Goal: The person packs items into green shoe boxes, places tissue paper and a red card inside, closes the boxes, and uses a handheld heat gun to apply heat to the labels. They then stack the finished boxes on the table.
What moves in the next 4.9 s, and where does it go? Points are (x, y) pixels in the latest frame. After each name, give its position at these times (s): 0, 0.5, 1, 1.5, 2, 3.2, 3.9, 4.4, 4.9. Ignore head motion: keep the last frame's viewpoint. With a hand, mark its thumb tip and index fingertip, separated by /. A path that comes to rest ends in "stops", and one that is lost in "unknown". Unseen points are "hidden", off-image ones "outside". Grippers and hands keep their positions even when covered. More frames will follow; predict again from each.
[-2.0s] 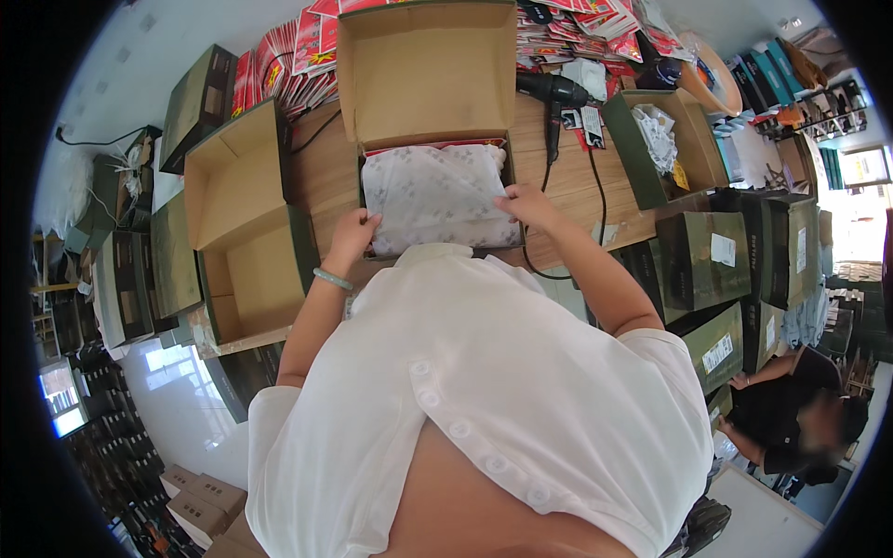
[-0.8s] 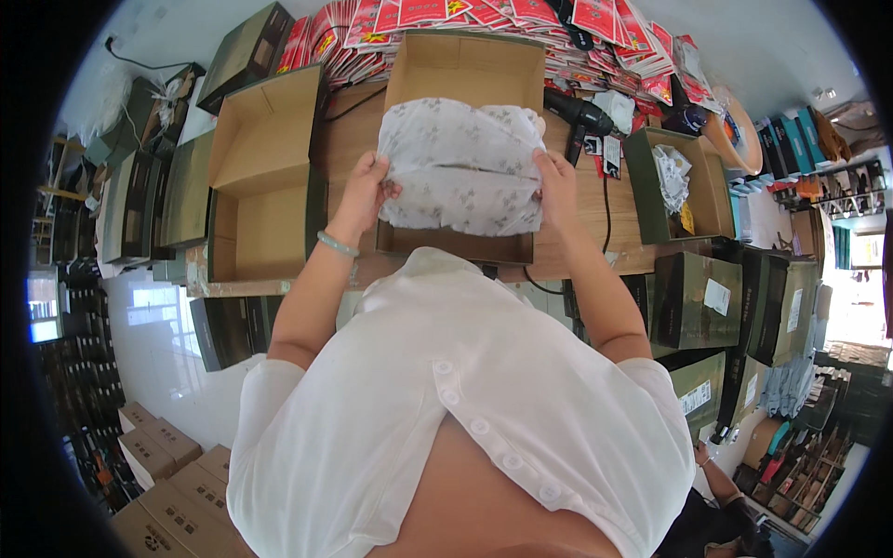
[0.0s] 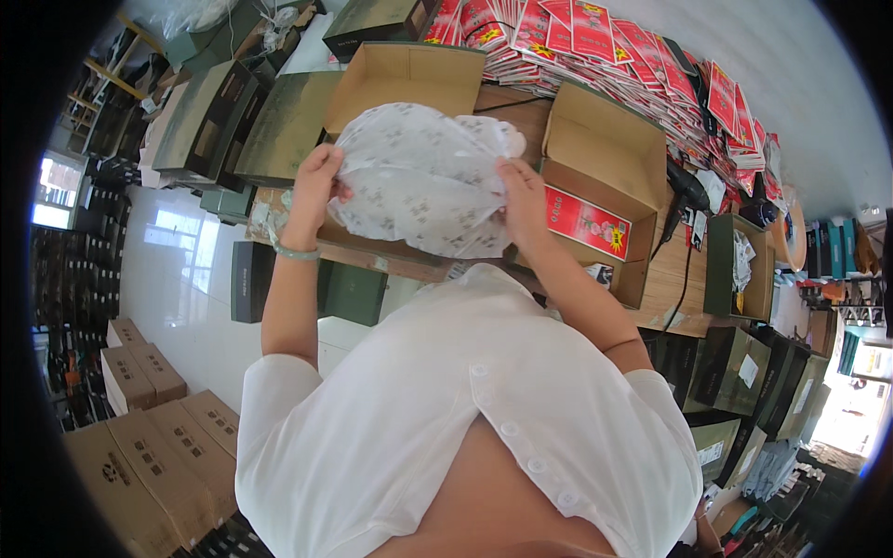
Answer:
white patterned tissue-wrapped bundle: (421, 180) (351, 172) (362, 182) (375, 185) (383, 184) (363, 193) (380, 189) (388, 193) (388, 193)
small red card: (599, 275) (599, 275) (599, 275) (599, 275) (599, 275) (599, 275) (599, 275) (601, 278) (507, 224)
left hand: (339, 149)/(346, 159) (313, 178)/(319, 185) (313, 194)/(315, 202) (321, 192)/(318, 193) (339, 184)/(342, 175) (321, 201)/(327, 187) (382, 232)/(386, 197) (376, 223)/(378, 196) (505, 223)/(510, 218)
right hand: (499, 160)/(492, 173) (418, 183)/(420, 198) (412, 205)/(411, 210) (410, 213)/(411, 219) (414, 220)/(422, 172) (438, 219)/(442, 209) (505, 234)/(512, 219) (572, 267)/(580, 265) (521, 242)/(526, 229)

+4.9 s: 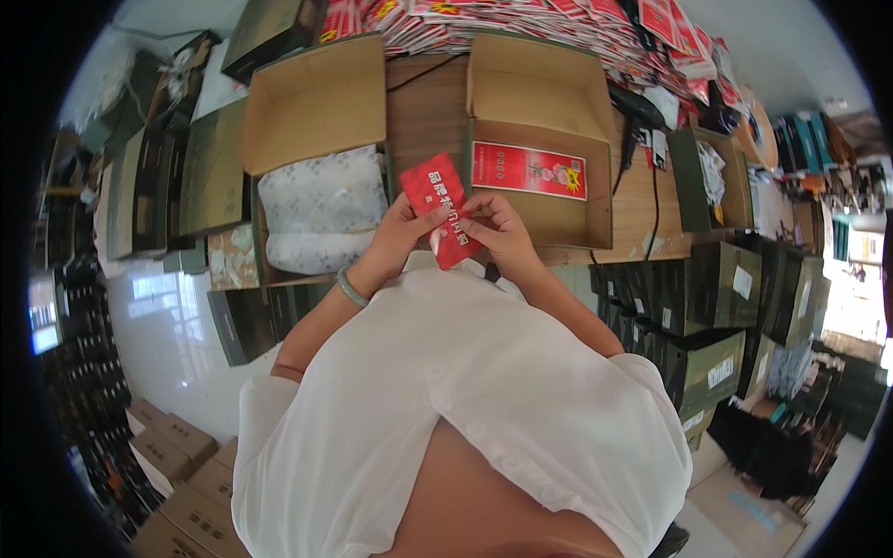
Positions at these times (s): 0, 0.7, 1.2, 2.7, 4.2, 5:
green shoe box: (321, 162) (321, 162) (321, 162) (321, 162) (303, 181) (329, 204)
small red card: (441, 209) (375, 212) (312, 266) hidden hidden hidden
long red printed packet: (529, 170) (529, 170) (529, 170) (523, 134) (333, 219) hidden
left hand: (440, 207)/(447, 198) (374, 221)/(372, 206) (292, 278)/(295, 273) (322, 258)/(321, 246) (267, 221)/(257, 204) (268, 242)/(272, 240)
right hand: (463, 221)/(465, 206) (398, 207)/(402, 190) (505, 218)/(506, 204) (527, 154)/(529, 150) (404, 146)/(397, 129) (380, 226)/(405, 205)

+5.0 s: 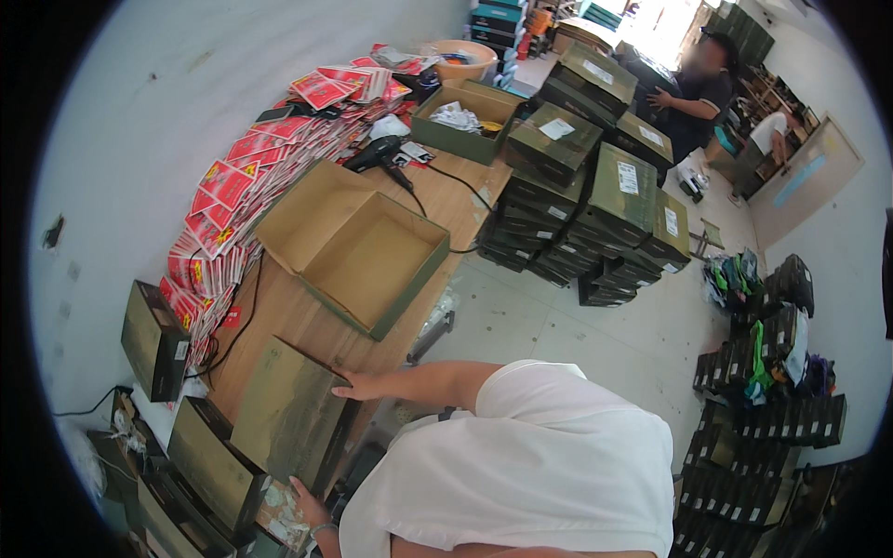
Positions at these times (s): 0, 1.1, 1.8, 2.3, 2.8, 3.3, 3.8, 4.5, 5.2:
green shoe box with white shipping label: (356, 248) (356, 248) (355, 262) (348, 285) (323, 287) (287, 273) (259, 301) (286, 286) (289, 287)
green shoe box: (293, 416) (213, 434) (220, 418) stops
black heat gun (hair dryer): (378, 152) (378, 152) (378, 152) (378, 152) (378, 152) (378, 152) (371, 161) (360, 150) (329, 170)
left hand: (288, 479)/(294, 480) (315, 435)/(308, 422) (373, 343)/(359, 349) (301, 383)/(306, 385) (298, 351)/(299, 362) (295, 283)/(266, 265) (299, 310)/(246, 313) (321, 311)/(264, 274) unknown
right hand: (331, 392)/(333, 367) (273, 449)/(239, 433) (359, 200)/(370, 200) (406, 205)/(411, 201) (373, 202)/(368, 215) (380, 203)/(388, 194) (391, 186)/(398, 181) (398, 169)/(402, 180) (377, 187)/(378, 168)

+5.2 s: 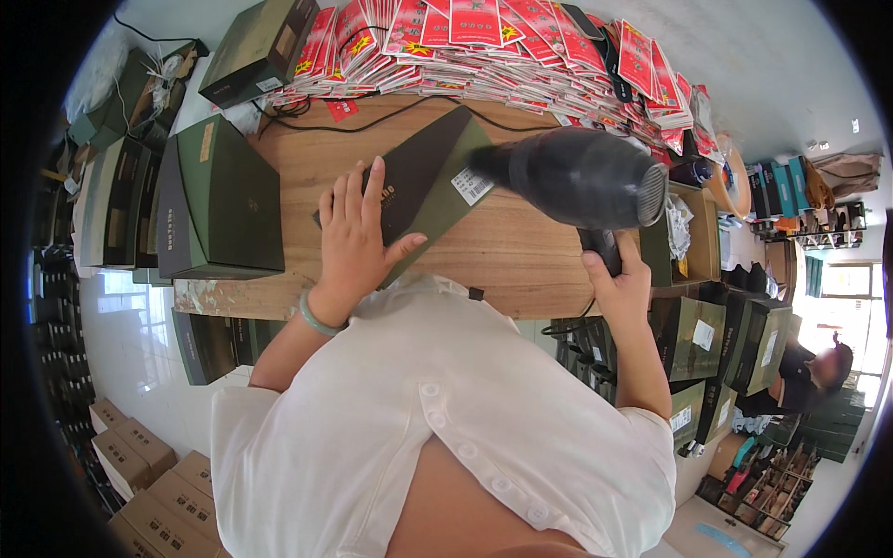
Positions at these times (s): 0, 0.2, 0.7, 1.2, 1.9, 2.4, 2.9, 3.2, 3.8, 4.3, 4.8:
black heat gun (hair dryer): (575, 176) (576, 174) (590, 199) (578, 207) (580, 197) (583, 198) (584, 169) (581, 154) (573, 158) (586, 198) (583, 180)
right hand: (582, 254)/(603, 231) (579, 253)/(601, 230) (585, 272)/(605, 251) (574, 287)/(590, 267) (586, 278)/(602, 262) (585, 276)/(605, 258) (588, 251)/(604, 239) (585, 235)/(601, 224) (580, 241)/(599, 228) (587, 278)/(604, 258) (582, 262)/(599, 250)

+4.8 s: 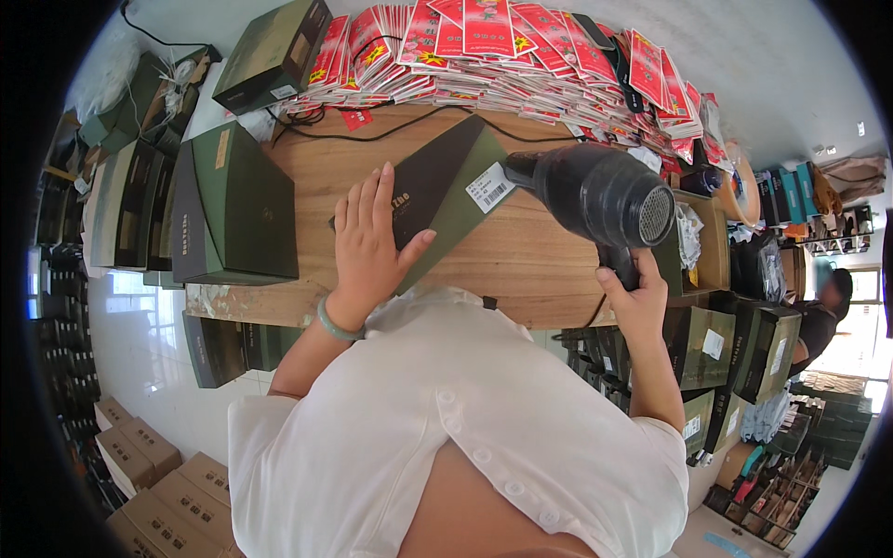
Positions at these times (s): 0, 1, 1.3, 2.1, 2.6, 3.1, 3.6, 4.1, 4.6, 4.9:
black heat gun (hair dryer): (597, 193) (578, 179) (593, 186) (594, 208) (597, 185) (584, 183) (574, 182) (597, 176) (590, 190) (602, 170)
right hand: (596, 273)/(612, 261) (590, 262)/(610, 244) (596, 267)/(615, 251) (604, 289)/(623, 273) (603, 265)/(620, 254) (590, 264)/(612, 243) (586, 265)/(608, 240) (599, 257)/(619, 239) (601, 269)/(619, 250) (605, 241)/(620, 233)

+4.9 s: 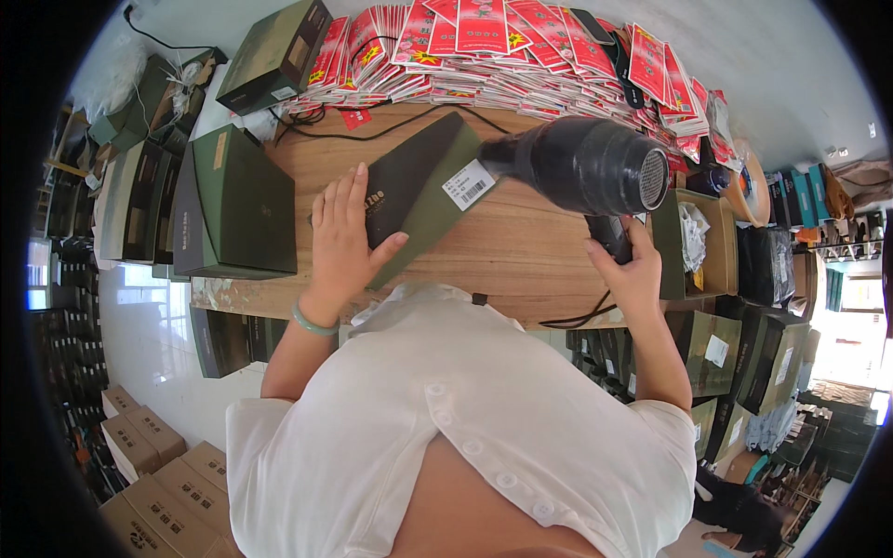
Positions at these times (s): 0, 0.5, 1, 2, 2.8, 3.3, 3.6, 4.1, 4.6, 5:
green shoe box with white shipping label: (407, 195) (412, 193) (412, 225) (413, 233) (412, 231) (411, 231) (412, 230) (411, 229) (416, 226) (412, 195)
black heat gun (hair dryer): (583, 165) (580, 174) (563, 193) stops
white barcode sticker: (469, 184) (469, 184) (469, 184) (469, 184) (477, 230) (475, 230) (478, 231) (478, 236) (488, 241) (542, 222)
left hand: (409, 238)/(362, 168) (401, 271)/(390, 179) (397, 289)/(406, 218) (409, 296)/(415, 224) (408, 293)/(415, 220) (408, 294)/(415, 219) (409, 293)/(416, 218) (409, 291)/(416, 217) (405, 288)/(414, 215) (403, 255)/(408, 180)
right hand: (588, 239)/(607, 232) (586, 197)/(571, 214) (549, 209)/(563, 195) (501, 211)/(485, 193) (498, 208)/(501, 204) (499, 218)/(503, 205) (500, 217)/(503, 211) (512, 228)/(512, 222) (526, 233)/(519, 232) (542, 219)/(548, 212)

